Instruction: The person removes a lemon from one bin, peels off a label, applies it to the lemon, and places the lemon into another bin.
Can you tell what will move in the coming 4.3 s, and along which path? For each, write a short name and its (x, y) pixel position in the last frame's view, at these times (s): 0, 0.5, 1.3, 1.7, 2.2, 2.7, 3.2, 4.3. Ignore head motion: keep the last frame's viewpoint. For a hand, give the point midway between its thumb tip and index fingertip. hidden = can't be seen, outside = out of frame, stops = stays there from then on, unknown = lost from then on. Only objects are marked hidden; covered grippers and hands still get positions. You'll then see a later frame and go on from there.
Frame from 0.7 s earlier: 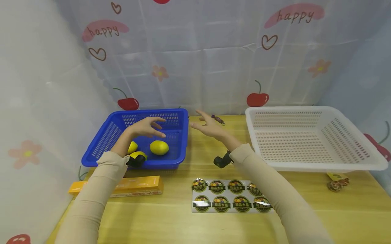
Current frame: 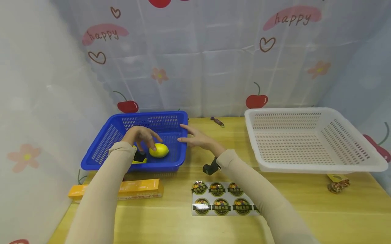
yellow lemon: (159, 150) (159, 151) (163, 136) (171, 127) (195, 136) (217, 152) (222, 158) (219, 152)
left hand: (161, 146) (162, 151) (166, 135) (173, 129) (196, 137) (218, 153) (224, 159) (218, 150)
right hand: (181, 132) (181, 132) (189, 129) (207, 130) (224, 140) (233, 155) (237, 165) (236, 172)

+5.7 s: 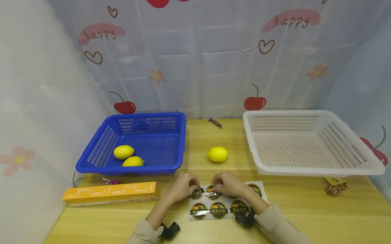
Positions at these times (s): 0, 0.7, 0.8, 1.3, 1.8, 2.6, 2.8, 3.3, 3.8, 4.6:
yellow lemon: (218, 155) (218, 155) (218, 155) (218, 154) (218, 153) (223, 147) (222, 147) (222, 147) (220, 143) (216, 142)
round black and gold label: (197, 192) (204, 180) (206, 175) (215, 156) (217, 154) (221, 149) (222, 149) (222, 148) (219, 143) (216, 142)
left hand: (200, 187) (203, 176) (206, 171) (215, 151) (218, 149) (222, 142) (224, 141) (225, 140) (218, 135) (214, 135)
right hand: (214, 189) (224, 158) (227, 150) (227, 144) (222, 145) (226, 140) (225, 140) (224, 140) (227, 137) (219, 138)

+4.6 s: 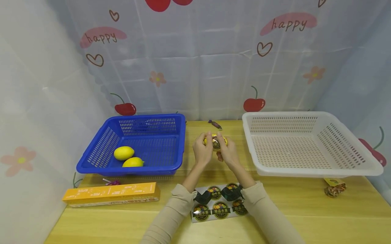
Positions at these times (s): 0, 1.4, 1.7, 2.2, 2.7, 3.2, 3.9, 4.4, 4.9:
yellow lemon: (216, 142) (217, 143) (223, 140) (259, 128) (282, 109) (276, 113) (263, 129) (259, 134) (258, 134)
round black and gold label: (216, 143) (217, 142) (226, 140) (261, 127) (284, 107) (277, 111) (261, 127) (256, 133) (256, 134)
left hand: (213, 136) (212, 137) (212, 137) (243, 134) (252, 136) stops
right hand: (219, 139) (225, 138) (232, 134) (265, 121) (288, 104) (281, 107) (263, 123) (259, 129) (263, 135)

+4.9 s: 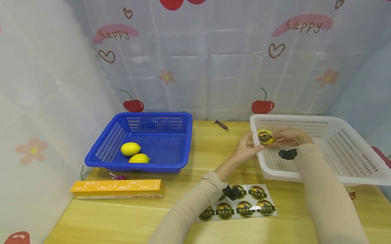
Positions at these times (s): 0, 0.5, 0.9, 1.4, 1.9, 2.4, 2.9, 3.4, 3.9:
left hand: (259, 139) (259, 139) (259, 139) (258, 140) (237, 136) (188, 131) (147, 124) (127, 121) (129, 126)
right hand: (271, 138) (273, 137) (276, 135) (276, 132) (266, 127) (245, 130) (210, 129) (193, 133) (188, 134)

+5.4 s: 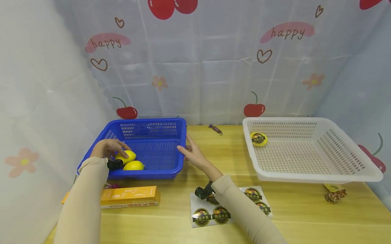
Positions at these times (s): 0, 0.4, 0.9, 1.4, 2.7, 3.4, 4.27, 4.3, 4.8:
yellow lemon: (125, 157) (128, 153) (134, 141) (150, 135) (217, 151) stops
round black and gold label: (213, 199) (213, 199) (213, 199) (213, 199) (213, 199) (213, 199) (214, 193) (214, 192) (213, 189)
white sheet of labels: (229, 207) (229, 207) (229, 207) (229, 207) (229, 207) (229, 207) (229, 203) (229, 203) (226, 199)
left hand: (132, 154) (135, 151) (139, 139) (155, 133) (220, 151) (221, 150) (221, 173) (220, 175) (212, 186)
right hand: (184, 139) (183, 139) (185, 140) (204, 146) (235, 180) (233, 188) (233, 190) (233, 190) (228, 185)

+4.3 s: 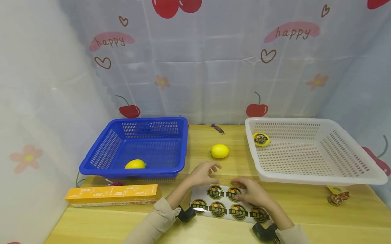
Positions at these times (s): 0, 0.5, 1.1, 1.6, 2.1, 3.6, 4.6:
round black and gold label: (215, 192) (214, 189) (215, 187) (218, 187) (218, 186) (215, 166) (220, 147)
white sheet of labels: (230, 203) (228, 199) (227, 198) (229, 197) (229, 196) (231, 192) (231, 192)
left hand: (222, 174) (214, 186) (216, 182) (218, 181) (218, 182) (212, 163) (217, 144)
right hand: (234, 190) (230, 185) (225, 183) (227, 182) (226, 181) (233, 166) (237, 146)

